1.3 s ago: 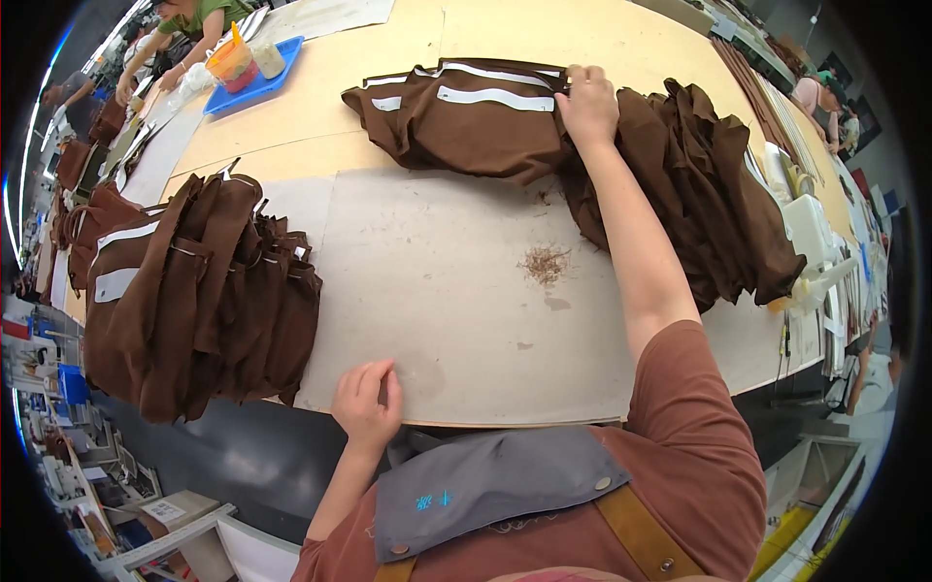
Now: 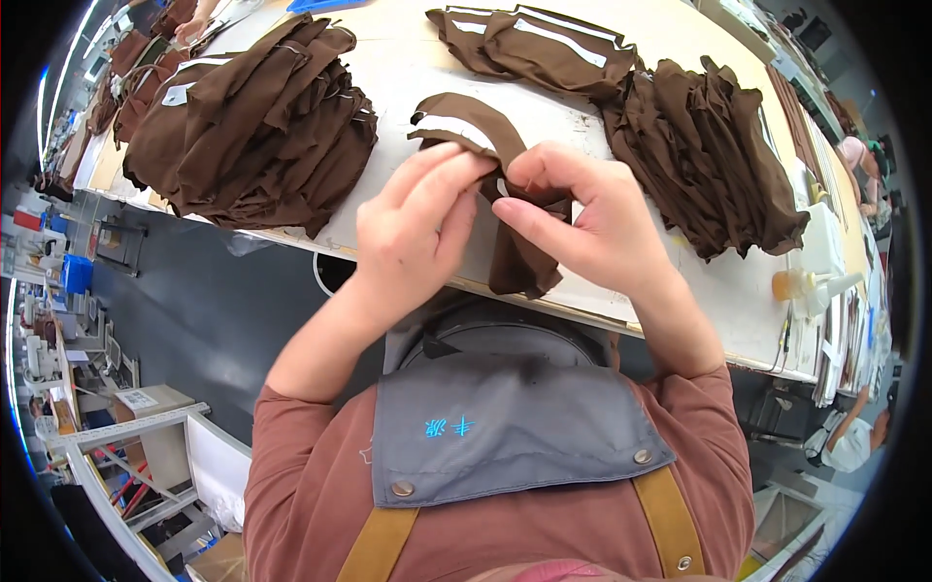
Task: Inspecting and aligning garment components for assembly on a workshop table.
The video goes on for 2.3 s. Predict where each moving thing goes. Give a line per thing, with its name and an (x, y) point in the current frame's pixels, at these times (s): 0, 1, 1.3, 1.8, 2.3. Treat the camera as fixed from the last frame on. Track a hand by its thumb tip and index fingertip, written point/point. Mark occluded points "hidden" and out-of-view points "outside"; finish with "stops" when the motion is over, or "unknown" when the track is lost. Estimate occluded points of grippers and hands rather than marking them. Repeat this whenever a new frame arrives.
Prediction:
brown fabric piece with white strips: (513, 196) (499, 244) (509, 243) (504, 251) (502, 268)
left hand: (469, 184)/(477, 160) (455, 167)/(499, 130) (495, 122)/(505, 117) (485, 156)/(490, 144) (494, 191)/(489, 195)
right hand: (509, 216)/(520, 183) (554, 172)/(537, 147) (566, 158)/(569, 139) (546, 151)/(545, 148) (540, 195)/(538, 198)

